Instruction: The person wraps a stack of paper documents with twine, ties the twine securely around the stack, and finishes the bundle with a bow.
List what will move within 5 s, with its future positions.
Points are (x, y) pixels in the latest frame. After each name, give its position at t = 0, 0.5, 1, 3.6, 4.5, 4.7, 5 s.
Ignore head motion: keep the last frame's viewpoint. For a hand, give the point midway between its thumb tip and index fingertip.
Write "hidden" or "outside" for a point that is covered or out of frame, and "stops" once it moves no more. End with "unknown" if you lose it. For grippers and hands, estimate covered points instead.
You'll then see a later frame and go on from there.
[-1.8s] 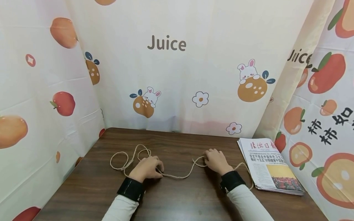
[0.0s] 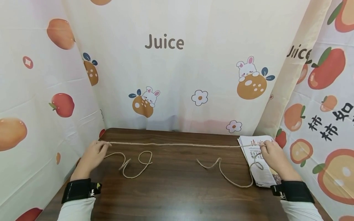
beige twine: (183, 144) (182, 153) (183, 145) (185, 163) stops
left hand: (106, 145) (96, 146) (95, 138) (121, 159) (132, 166) (137, 167) (142, 175)
right hand: (264, 149) (270, 150) (277, 143) (269, 161) (227, 188) (231, 188) (231, 189)

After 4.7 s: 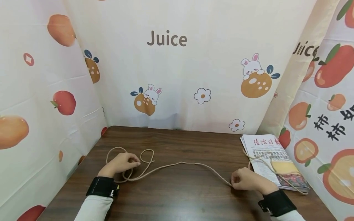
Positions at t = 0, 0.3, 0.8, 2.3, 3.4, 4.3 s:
beige twine: (187, 163) (187, 163) (188, 164) (189, 163) (190, 177) (190, 181)
left hand: (139, 166) (144, 174) (130, 151) (108, 160) (133, 187) (135, 185)
right hand: (234, 188) (234, 189) (235, 190) (236, 188) (244, 192) (250, 175)

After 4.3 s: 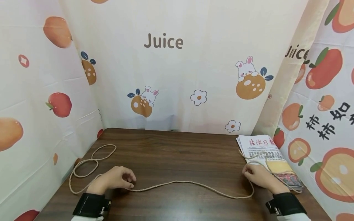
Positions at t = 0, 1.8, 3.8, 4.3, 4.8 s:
stack of folded newspapers: (267, 161) (267, 161) hidden hidden (263, 155)
left hand: (132, 187) (137, 176) (138, 174) (143, 172) (144, 170)

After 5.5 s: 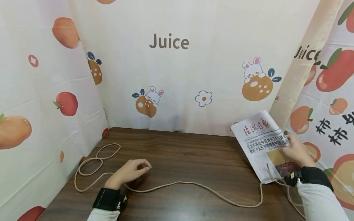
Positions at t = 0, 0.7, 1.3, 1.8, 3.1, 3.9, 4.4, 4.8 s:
stack of folded newspapers: (265, 148) (254, 128) (221, 132) (206, 138) (195, 170) (192, 187) stops
left hand: (149, 169) (157, 168) (172, 147) (180, 136) (180, 159) (176, 181) (177, 179) (173, 177)
right hand: (284, 145) (274, 127) (241, 133) (225, 137) (213, 160) (211, 179) stops

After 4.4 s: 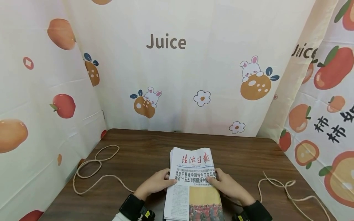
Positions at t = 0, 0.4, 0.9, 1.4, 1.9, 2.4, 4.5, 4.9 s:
beige twine: (130, 190) (130, 190) (130, 190) (130, 190) (130, 190) (130, 190) (152, 191) (151, 191)
left hand: (177, 179) (172, 178) (171, 176) (170, 171) (166, 177) (160, 174) (98, 165) (107, 149)
right hand: (210, 176) (209, 177) (210, 175) (208, 172) (207, 176) (209, 176) (219, 180) (219, 180)

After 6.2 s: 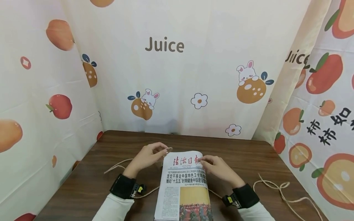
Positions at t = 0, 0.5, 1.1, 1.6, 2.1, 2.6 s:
beige twine: (149, 193) (156, 189) (172, 159) (180, 156) (176, 149) (177, 148)
left hand: (167, 152) (181, 157) (173, 155) (161, 154) (158, 156) (158, 163)
right hand: (200, 163) (183, 154) (192, 154) (218, 142) (239, 127) (242, 126)

